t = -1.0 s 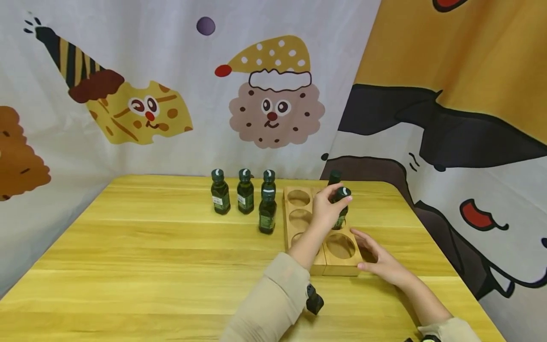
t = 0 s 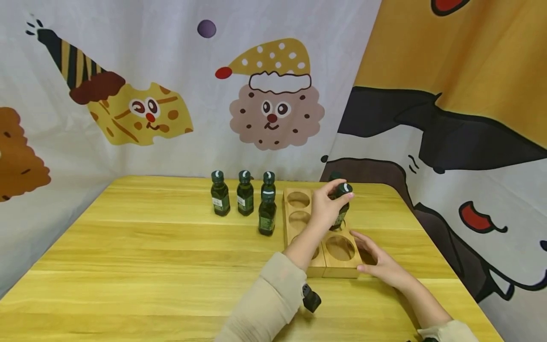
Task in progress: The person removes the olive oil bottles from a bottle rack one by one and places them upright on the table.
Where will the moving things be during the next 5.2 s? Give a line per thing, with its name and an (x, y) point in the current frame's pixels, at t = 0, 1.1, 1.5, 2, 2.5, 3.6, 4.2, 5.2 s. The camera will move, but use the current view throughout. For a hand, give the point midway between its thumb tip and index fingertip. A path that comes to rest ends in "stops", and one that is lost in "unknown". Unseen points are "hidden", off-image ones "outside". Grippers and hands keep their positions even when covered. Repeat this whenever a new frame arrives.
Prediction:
green olive oil bottle with white-marked cap: (339, 208) (321, 208) (303, 207) (284, 210) (257, 206) (245, 198) (244, 208) (243, 212)
left hand: (354, 187) (334, 182) (314, 182) (292, 184) (264, 180) (249, 175) (248, 187) (247, 190)

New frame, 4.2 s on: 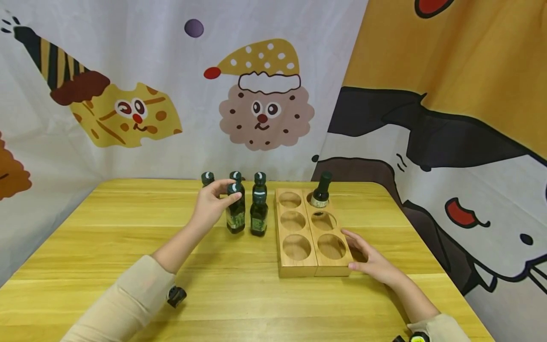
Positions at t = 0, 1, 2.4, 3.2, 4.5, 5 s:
left hand: (239, 188) (238, 191) (317, 177) (323, 177) (331, 177) (335, 167)

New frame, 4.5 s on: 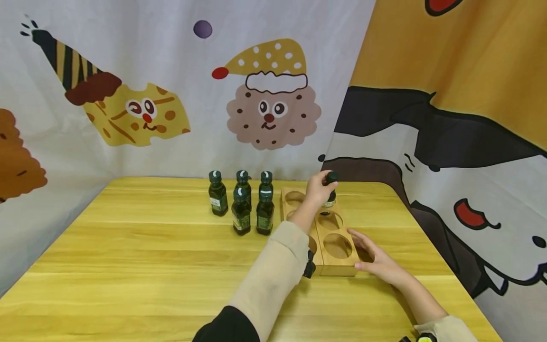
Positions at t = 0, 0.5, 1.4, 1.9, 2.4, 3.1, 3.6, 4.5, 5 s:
dark olive oil bottle with cream label: (328, 192) (331, 187) (326, 177) (308, 176) (277, 171) (227, 167) (205, 179) (207, 202) (210, 210)
left hand: (337, 176) (341, 167) (338, 154) (319, 151) (285, 146) (231, 140) (208, 153) (208, 183) (211, 192)

